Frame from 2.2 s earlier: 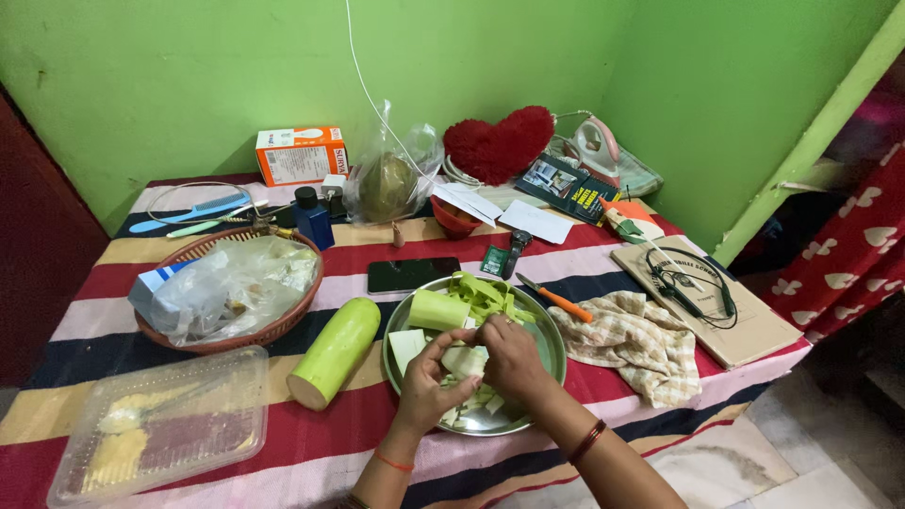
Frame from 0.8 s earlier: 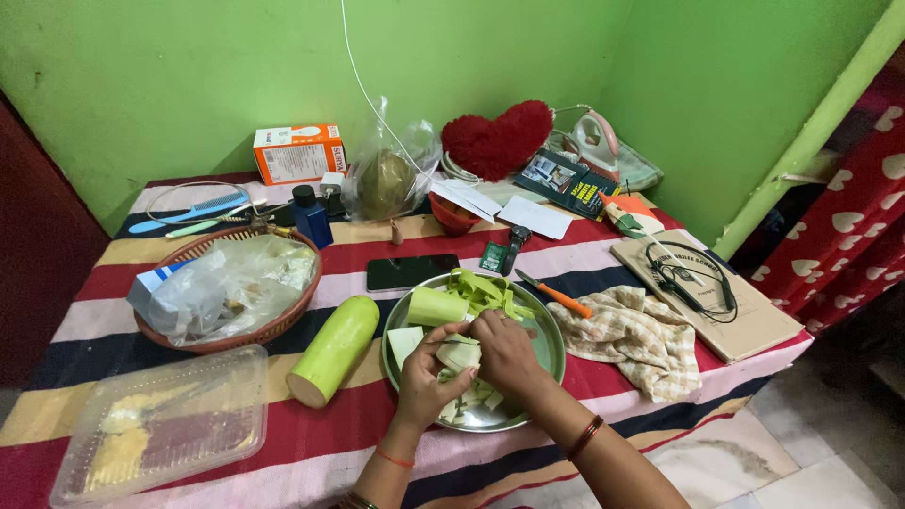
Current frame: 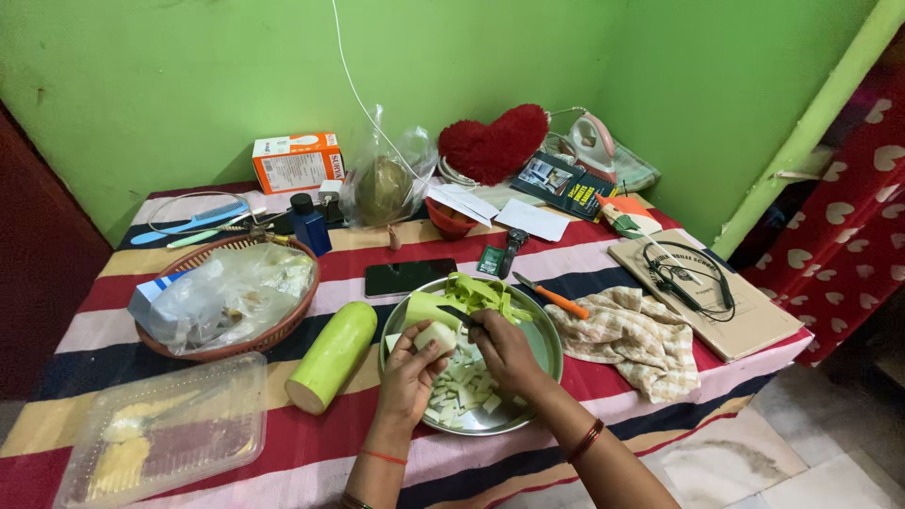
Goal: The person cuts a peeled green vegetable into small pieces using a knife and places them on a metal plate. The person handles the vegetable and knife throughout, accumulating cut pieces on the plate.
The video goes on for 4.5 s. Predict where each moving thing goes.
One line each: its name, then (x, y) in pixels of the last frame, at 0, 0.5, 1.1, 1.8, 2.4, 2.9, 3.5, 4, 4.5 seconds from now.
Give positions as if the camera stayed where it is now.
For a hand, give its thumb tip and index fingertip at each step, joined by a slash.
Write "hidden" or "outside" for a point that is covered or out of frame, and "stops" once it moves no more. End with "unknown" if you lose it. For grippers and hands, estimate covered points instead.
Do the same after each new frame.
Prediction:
dark-bladed kitchen knife: (465, 320) (464, 342) (464, 346) (469, 344) (469, 347) (467, 346) (471, 348) (477, 337) (473, 350)
peeled bottle gourd chunk: (436, 339) (446, 353) (436, 343) (449, 355) (451, 356) (447, 346) (439, 341) (443, 348) (454, 361)
left hand: (432, 343)/(430, 323) (440, 349)/(441, 332) (435, 347)/(436, 329) (441, 348)/(446, 340) (443, 350)/(449, 342) (438, 347)/(442, 335) (437, 347)/(435, 326) (437, 351)/(443, 331) (446, 354)/(455, 345)
right hand: (476, 334)/(475, 322) (447, 378)/(464, 342) (447, 363)/(459, 358) (446, 381)/(467, 342) (445, 384)/(466, 348) (445, 368)/(461, 352) (452, 357)/(463, 355) (455, 351)/(475, 337) (450, 389)/(461, 342)

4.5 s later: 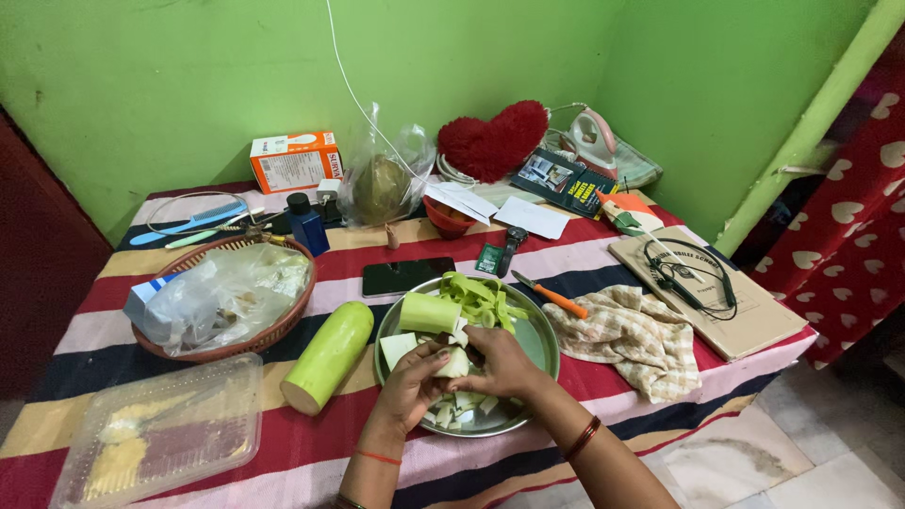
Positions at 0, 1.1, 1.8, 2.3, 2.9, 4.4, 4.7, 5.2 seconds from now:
peeled bottle gourd chunk: (451, 362) (440, 344) (437, 351) (453, 361) (450, 351) (446, 354) (453, 361) (449, 352)
left hand: (443, 355)/(453, 345) (439, 350)/(436, 331) (434, 348)/(436, 333) (446, 353)/(456, 351) (440, 351)/(445, 341) (438, 350)/(447, 338) (443, 352)/(452, 347) (439, 349)/(446, 338)
right hand: (446, 391)/(458, 343) (447, 363)/(468, 355) (451, 373)/(469, 350) (446, 391)/(469, 350) (446, 374)/(464, 351) (449, 383)/(467, 340) (446, 389)/(459, 339) (445, 372)/(461, 352)

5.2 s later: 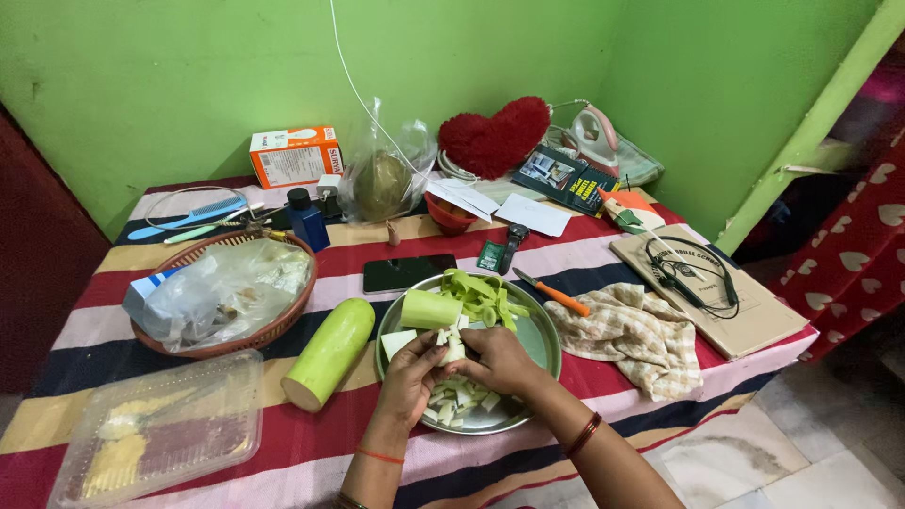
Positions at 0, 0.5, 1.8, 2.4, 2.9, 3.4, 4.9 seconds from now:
dark-bladed kitchen knife: (468, 348) (467, 346) (458, 397) (467, 353) (472, 326) (461, 319) (468, 335)
peeled bottle gourd chunk: (450, 349) (444, 345) (337, 349) (367, 345) (390, 342) (419, 335) (454, 336)
left hand: (440, 346)/(446, 336) (433, 344)/(442, 329) (355, 358)/(371, 342) (328, 354)/(337, 338) (378, 327)/(387, 327) (450, 334)/(424, 326) (443, 337)/(449, 322)
right hand: (446, 370)/(462, 350) (447, 364)/(467, 358) (465, 416)/(481, 401) outside (477, 330)/(488, 329) (471, 326)/(481, 327) (446, 359)/(467, 339)

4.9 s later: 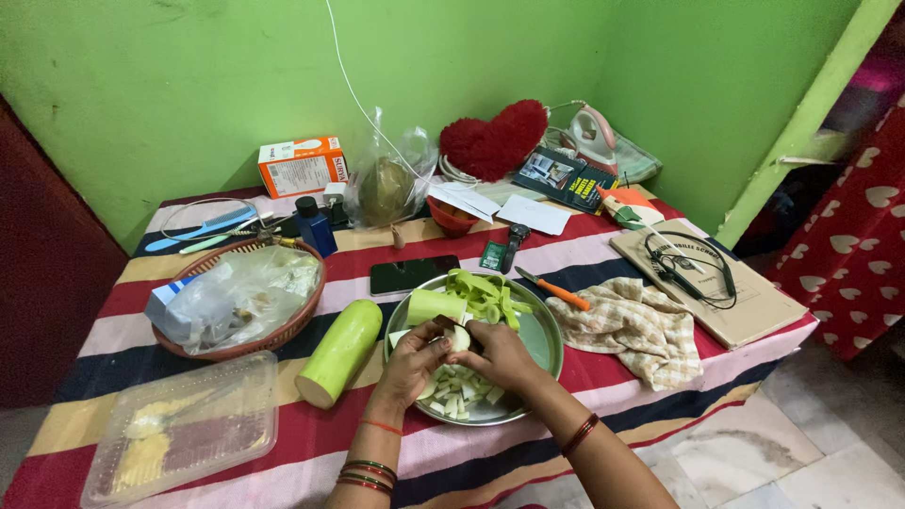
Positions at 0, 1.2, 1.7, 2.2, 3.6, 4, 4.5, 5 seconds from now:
peeled bottle gourd chunk: (455, 339) (439, 331) (455, 347) (448, 341) (452, 335) (445, 338) stops
left hand: (445, 341)/(450, 326) (431, 330)/(436, 312) (445, 342)/(455, 332) (437, 335)/(441, 326) (441, 345)/(446, 320) (436, 335)/(439, 322) stops
right hand: (448, 361)/(468, 342) (454, 356)/(474, 342) (444, 370)/(471, 334) (445, 364)/(471, 335) (449, 357)/(457, 345) (456, 357)/(470, 355) (461, 339)/(474, 330) (468, 343)/(469, 327)

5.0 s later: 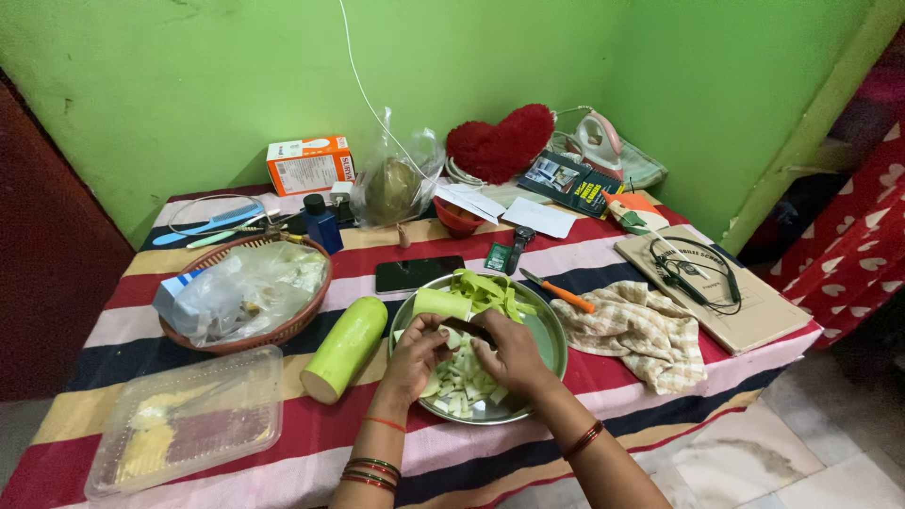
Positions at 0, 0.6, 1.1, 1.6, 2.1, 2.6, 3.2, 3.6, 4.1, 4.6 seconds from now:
dark-bladed kitchen knife: (475, 331) (464, 331) (463, 321) (465, 332) (472, 338) (475, 335) (478, 335) (476, 311) (469, 323) (465, 322)
left hand: (444, 331)/(444, 320) (444, 331)/(446, 326) (457, 341)/(459, 328) (454, 341)/(457, 327) (452, 336)/(455, 326) (453, 335)/(458, 327) (462, 339)/(461, 329) (455, 333)/(462, 325) (443, 327)/(445, 311) (450, 334)/(456, 323)
right hand: (473, 342)/(475, 325) (448, 359)/(472, 333) (454, 350)/(476, 328) (451, 347)/(470, 332) (447, 353)/(470, 339) (447, 354)/(473, 335) (454, 347)/(485, 329) (477, 322)/(486, 315) (456, 346)/(476, 326) (458, 343)/(478, 334)

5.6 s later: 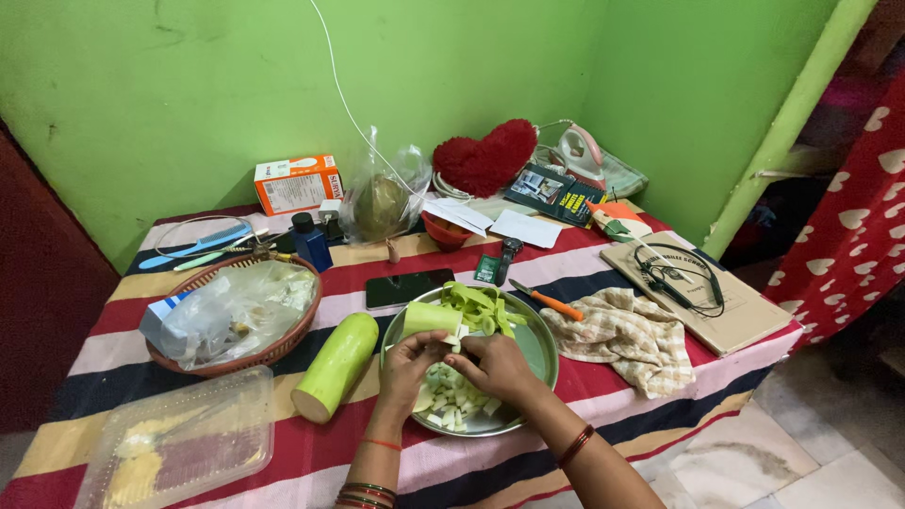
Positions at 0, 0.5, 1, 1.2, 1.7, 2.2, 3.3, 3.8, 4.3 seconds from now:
peeled bottle gourd chunk: (452, 342) (457, 351) (458, 351) (457, 352) (450, 354) (443, 352) (456, 357) stops
right hand: (445, 361)/(468, 359) (448, 363)/(467, 353) (447, 364)/(470, 358) (448, 365)/(471, 359) (448, 380)/(464, 363) stops

